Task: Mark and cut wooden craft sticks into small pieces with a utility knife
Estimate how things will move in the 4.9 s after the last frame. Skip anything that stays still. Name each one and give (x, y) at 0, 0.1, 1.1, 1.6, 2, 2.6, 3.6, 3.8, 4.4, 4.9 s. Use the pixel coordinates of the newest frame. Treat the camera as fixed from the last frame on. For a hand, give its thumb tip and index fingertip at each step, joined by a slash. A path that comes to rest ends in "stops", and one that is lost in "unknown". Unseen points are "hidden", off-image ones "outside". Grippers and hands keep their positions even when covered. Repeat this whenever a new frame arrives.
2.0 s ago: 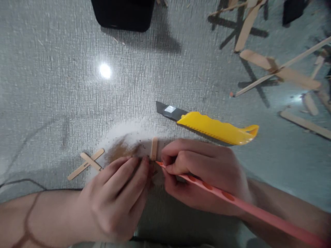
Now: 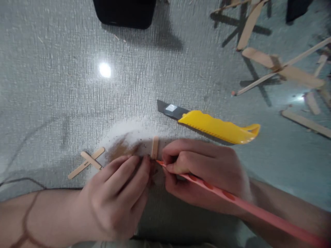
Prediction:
pink pencil: (233, 198) (239, 197) (209, 200) (209, 200) (211, 201) (212, 201) (211, 200) (212, 200) (240, 203) (238, 200)
left hand: (146, 184)/(149, 179) (147, 184)/(149, 180) (144, 173)/(148, 170) (141, 172)/(148, 168) (143, 176)/(150, 169) (140, 175)/(147, 168) (141, 173)/(148, 167) (141, 173)/(148, 167) (144, 173)/(150, 166) (140, 172)/(151, 167)
right hand: (169, 165)/(175, 180) (172, 164)/(178, 180) (170, 154)/(156, 150) (172, 155)/(157, 149) (170, 154)/(158, 148) (171, 156)/(159, 151) (169, 156)/(158, 152) (169, 156)/(158, 150) (167, 161)/(179, 178) (165, 159)/(177, 176)

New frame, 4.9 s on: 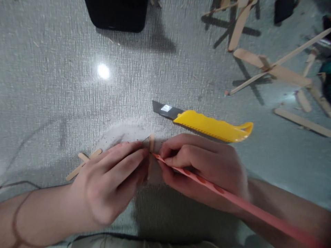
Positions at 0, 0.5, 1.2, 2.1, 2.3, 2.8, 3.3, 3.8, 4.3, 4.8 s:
pink pencil: (230, 197) (230, 195) (230, 196) (229, 198) (229, 199) (230, 194) (232, 200) (243, 207) (223, 233) (179, 106)
wooden craft stick: (151, 157) (151, 157) (151, 157) (151, 156) (151, 156) (151, 156) (151, 157) (145, 157) (140, 161) (140, 161)
clear triangular ruler: (145, 152) (145, 152) (145, 152) (146, 152) (146, 152) (146, 152) (145, 152) (140, 151) (134, 160) hidden
left hand: (138, 173)/(148, 167) (139, 173)/(148, 166) (140, 175)/(145, 168) (140, 175)/(147, 167) (138, 173)/(147, 167) (139, 174)/(147, 166) (140, 173)/(148, 167) (138, 175)/(143, 165) (140, 170)/(133, 153) (135, 182)/(148, 172)
right hand: (161, 159)/(172, 175) (162, 160)/(174, 175) (163, 158)/(174, 174) (163, 163)/(175, 178) (163, 165)/(174, 182) (163, 160)/(177, 176) (164, 163)/(176, 179) (170, 163)/(173, 177) (172, 165)/(166, 181) (200, 125)/(189, 111)

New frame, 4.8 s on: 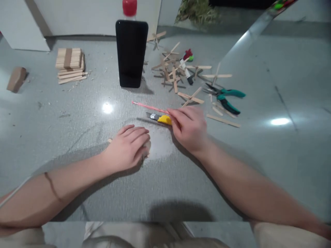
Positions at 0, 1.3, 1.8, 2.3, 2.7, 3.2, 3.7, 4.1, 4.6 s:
pink pencil: (160, 111) (208, 93) (181, 154) (167, 158) (167, 158) (166, 158) (167, 160) (173, 159) (174, 158)
clear triangular ruler: hidden (137, 153) (138, 151) (139, 150) (139, 169) (143, 197) (145, 160) (144, 157) (143, 155)
left hand: (144, 143)/(150, 137) (119, 144)/(118, 136) (148, 157)/(146, 152) (140, 160)/(140, 153) (139, 175)/(139, 161) (145, 229)/(152, 210) (143, 161)/(145, 151) (145, 155)/(144, 145) (147, 160)/(145, 149)
right hand: (170, 118)/(165, 113) (187, 113)/(184, 109) (157, 143)/(155, 133) (152, 143)/(143, 145) (155, 143)/(150, 147) (153, 143)/(154, 149) (153, 144)/(155, 150) (157, 143)/(157, 150) (159, 142)/(155, 147)

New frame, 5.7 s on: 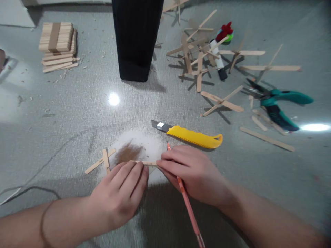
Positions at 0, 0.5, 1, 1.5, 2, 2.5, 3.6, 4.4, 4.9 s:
pink pencil: (184, 193) (187, 193) (190, 193) (193, 194) (194, 194) (206, 189) (204, 183) (206, 179) (202, 196)
clear triangular ruler: (143, 176) (144, 175) (145, 175) (147, 175) (147, 175) (146, 174) stops
left hand: (137, 185)/(148, 171) (140, 185)/(149, 171) (142, 184)/(147, 172) (143, 183)/(148, 172) (144, 180)/(149, 171) stops
right hand: (166, 164)/(157, 169) (166, 167)/(160, 172) (166, 167)/(162, 173) (168, 166)/(165, 174) (169, 169)/(165, 176) (159, 170)/(163, 176) (165, 166)/(175, 176) (165, 165)/(176, 173) (175, 174)/(164, 175)

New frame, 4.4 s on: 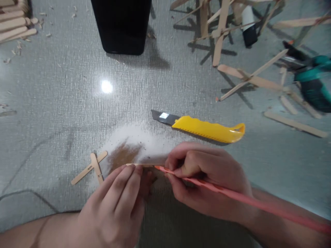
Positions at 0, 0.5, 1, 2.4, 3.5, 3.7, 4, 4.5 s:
pink pencil: (233, 196) (229, 223) (244, 219) (262, 221) (210, 208) (203, 202) stops
wooden craft stick: (146, 166) (146, 166) (145, 166) (149, 167) (150, 163) (150, 160) stops
clear triangular ruler: (148, 177) (148, 178) (146, 178) (147, 181) (147, 171) stops
left hand: (141, 192)/(146, 182) (140, 190)/(143, 175) (143, 189)/(148, 180) (144, 195)/(153, 185) (138, 194)/(149, 178) stops
right hand: (169, 170)/(187, 184) (184, 184)/(171, 190) (185, 182)/(172, 185) (184, 182)/(172, 184) (169, 176)/(166, 177) (169, 169)/(160, 169) (169, 167)/(161, 169) (169, 170)/(157, 166)

